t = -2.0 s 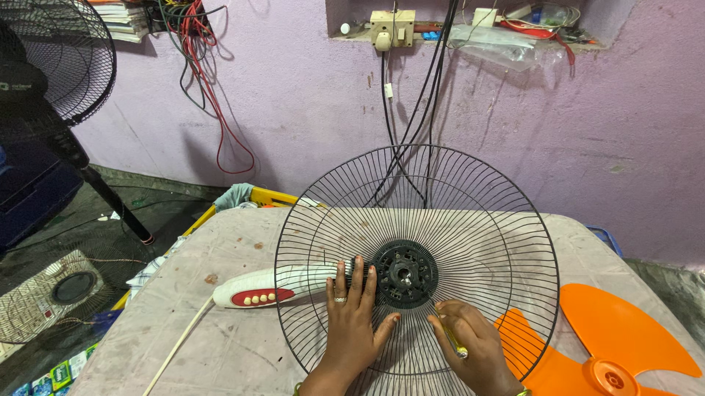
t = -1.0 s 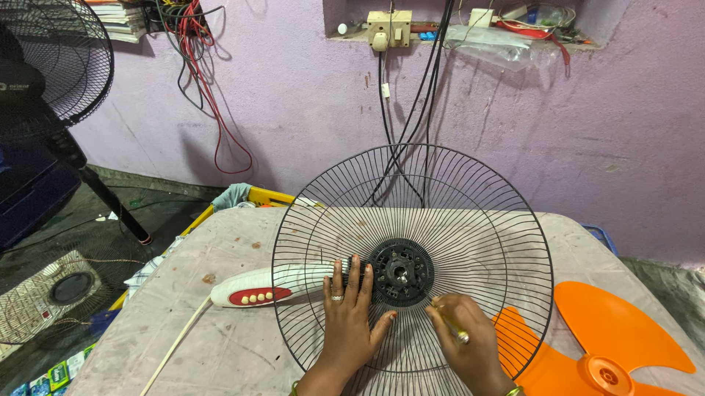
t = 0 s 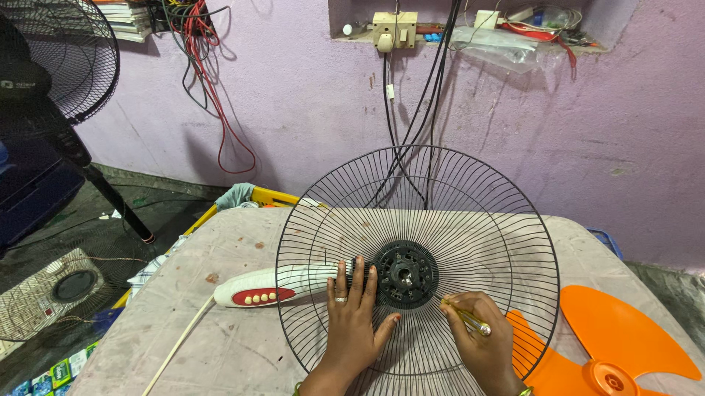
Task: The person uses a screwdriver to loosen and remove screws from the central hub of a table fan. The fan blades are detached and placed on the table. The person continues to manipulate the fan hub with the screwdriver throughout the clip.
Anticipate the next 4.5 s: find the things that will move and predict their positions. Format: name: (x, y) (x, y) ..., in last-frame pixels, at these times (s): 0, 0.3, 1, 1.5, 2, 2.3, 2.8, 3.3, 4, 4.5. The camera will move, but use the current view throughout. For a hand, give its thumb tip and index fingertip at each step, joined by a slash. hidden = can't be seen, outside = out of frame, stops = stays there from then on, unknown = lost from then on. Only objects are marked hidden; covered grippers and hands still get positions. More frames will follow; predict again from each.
yellow-handled screwdriver: (458, 312) (451, 321) (422, 335) (468, 298) (471, 301) (469, 302) (468, 304) (468, 307) (485, 297) (464, 253)
right hand: (443, 307)/(452, 304) (434, 318)/(444, 316) (411, 332)/(425, 337) (458, 296)/(461, 295) (461, 298)/(466, 296) (460, 299)/(465, 296) (460, 303)/(465, 300) (460, 303)/(465, 300) (473, 293)/(479, 292) (457, 247)/(461, 243)

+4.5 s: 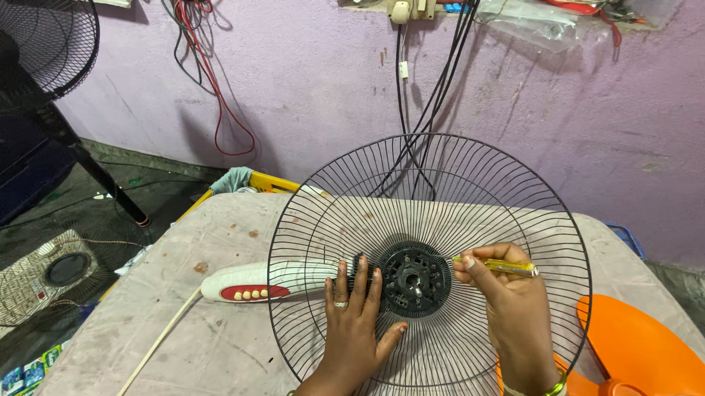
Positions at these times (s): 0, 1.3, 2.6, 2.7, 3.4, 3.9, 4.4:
yellow-handled screwdriver: (480, 263) (428, 304) (429, 301) (427, 303) (425, 305) stops
left hand: (404, 325)/(375, 272) (412, 342)/(374, 272) (409, 333)/(375, 271) stops
right hand: (472, 256)/(476, 251) (426, 309)/(435, 294) (424, 307)/(435, 291) (422, 308)/(432, 291) (419, 311)/(428, 294) (417, 309)/(428, 292) (413, 308)/(424, 293)

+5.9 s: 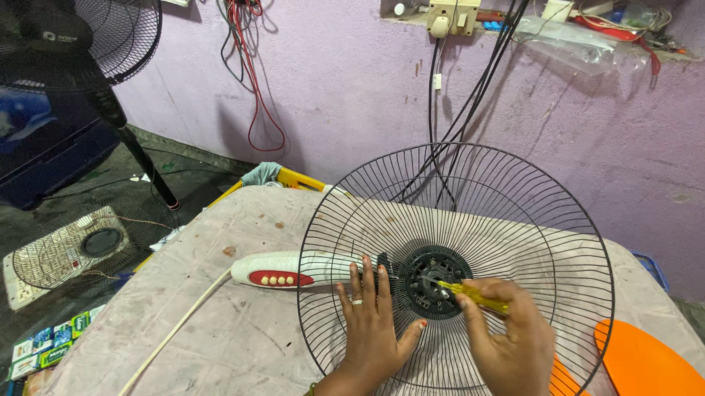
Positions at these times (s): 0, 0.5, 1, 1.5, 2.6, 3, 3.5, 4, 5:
yellow-handled screwdriver: (465, 293) (431, 285) (420, 286) (416, 291) (420, 285) (415, 293) (423, 291) (414, 293) (427, 293)
right hand: (464, 297)/(480, 290) (433, 297)/(433, 292) (425, 301)/(423, 295) (418, 304)/(421, 299) (425, 303)/(424, 302) (416, 307)/(418, 309) (430, 305)/(431, 309) (419, 309)/(415, 302) (431, 306)/(435, 309)

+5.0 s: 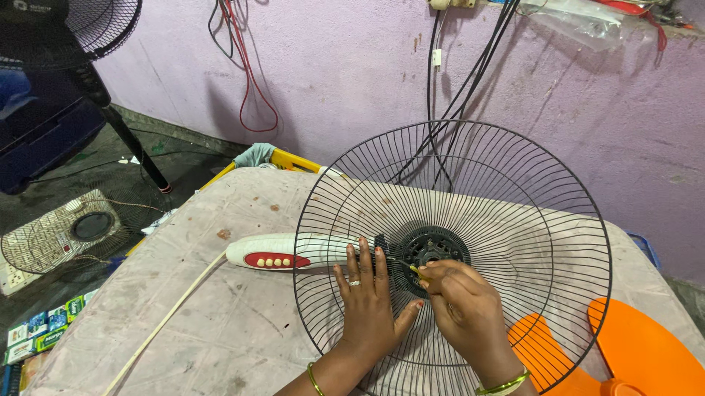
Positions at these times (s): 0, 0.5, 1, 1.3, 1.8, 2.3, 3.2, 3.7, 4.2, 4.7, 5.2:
yellow-handled screwdriver: (423, 274) (419, 274) (414, 274) (430, 270) (413, 273) (409, 275) (476, 264) (505, 252) (506, 254) (504, 253) (516, 255)
left hand: (420, 301)/(374, 251) (419, 300)/(374, 251) (418, 300)/(374, 250) (419, 300)/(375, 250) (419, 301)/(366, 255) (418, 298)/(375, 256) (419, 302)/(384, 255) (419, 303)/(399, 258) stops
right hand: (427, 287)/(431, 290) (426, 284)/(428, 292) (418, 285)/(423, 291) (437, 281)/(444, 286) (416, 289)/(419, 287) (416, 291)/(416, 291) (473, 267)/(486, 262) (508, 249)/(540, 238) (509, 253)/(539, 244) (507, 252)/(537, 241) (514, 248)/(540, 236)

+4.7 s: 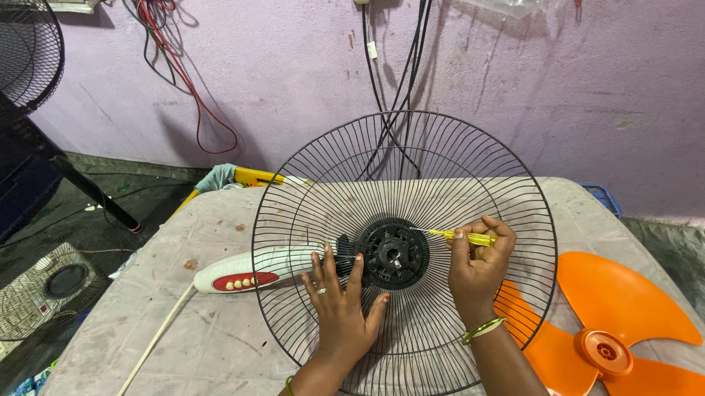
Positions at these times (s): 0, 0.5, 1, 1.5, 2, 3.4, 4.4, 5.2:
yellow-handled screwdriver: (455, 234) (463, 235) (462, 236) (459, 239) (456, 240) (453, 247) (437, 243) (434, 251)
left hand: (385, 297)/(358, 257) (384, 297)/(356, 256) (384, 296)/(356, 256) (385, 297)/(357, 257) (384, 295)/(356, 256) (384, 293)/(369, 254) (400, 273)/(375, 253) (395, 276)/(373, 254)
right hand: (458, 232)/(482, 217) (461, 229)/(481, 212) (455, 232)/(473, 218) (453, 235)/(468, 225) (451, 235)/(467, 226) (446, 241)/(464, 229) (430, 242)/(447, 216) (427, 258)/(437, 251)

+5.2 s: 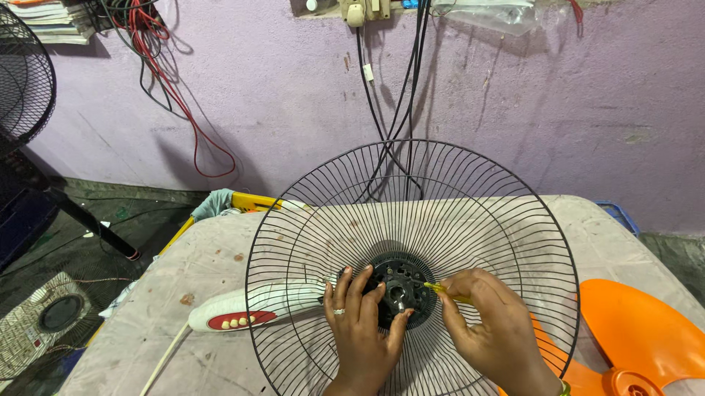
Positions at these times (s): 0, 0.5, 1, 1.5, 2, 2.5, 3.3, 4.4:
yellow-handled screwdriver: (447, 291) (431, 300) (429, 299) (428, 300) (429, 301) (426, 299) (429, 302) (449, 292)
right hand: (440, 299)/(451, 292) (432, 317)/(441, 321) (426, 318)/(438, 322) (427, 323)/(435, 326) (427, 322)/(435, 323) (426, 322)/(435, 325) (429, 321)/(434, 321) (441, 296)/(454, 290)

